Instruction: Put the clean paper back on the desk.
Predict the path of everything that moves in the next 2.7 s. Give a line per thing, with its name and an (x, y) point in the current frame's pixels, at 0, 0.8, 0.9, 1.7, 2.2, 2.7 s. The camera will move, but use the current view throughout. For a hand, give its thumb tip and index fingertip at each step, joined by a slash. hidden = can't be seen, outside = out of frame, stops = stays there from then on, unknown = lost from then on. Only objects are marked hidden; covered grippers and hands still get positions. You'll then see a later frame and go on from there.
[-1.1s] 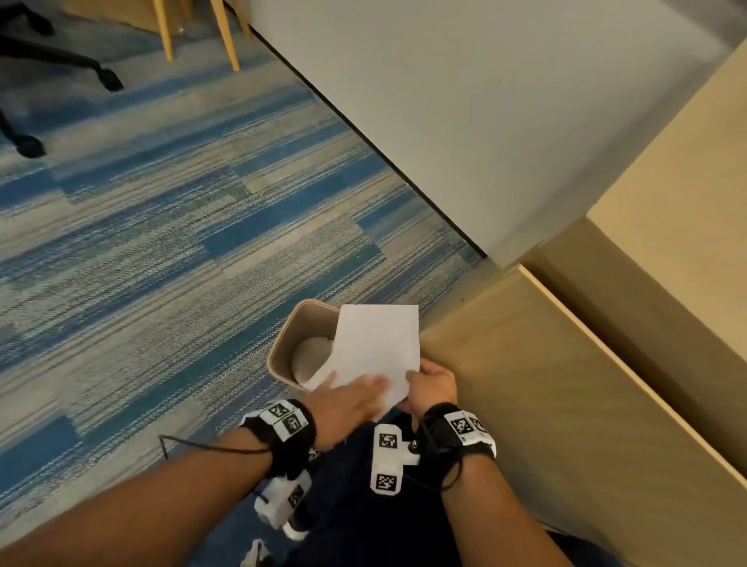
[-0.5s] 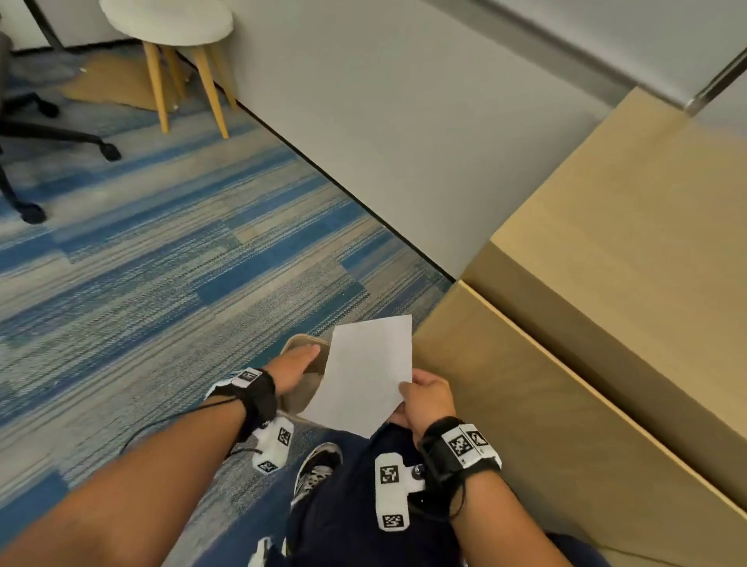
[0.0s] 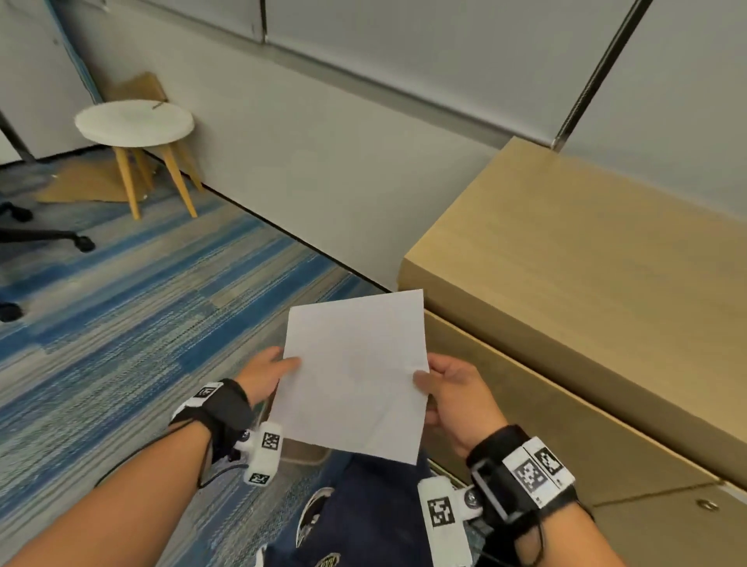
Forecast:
white sheet of paper: (354, 372) (601, 292) (636, 302) (672, 311) (668, 306) (678, 306)
left hand: (304, 360)/(304, 356) (493, 224)/(507, 207) (535, 228)/(550, 230) (578, 274)/(582, 253) (587, 278)/(583, 256) (593, 289)/(600, 252)
right hand: (419, 377)/(398, 363) (716, 340)/outside outside outside outside outside

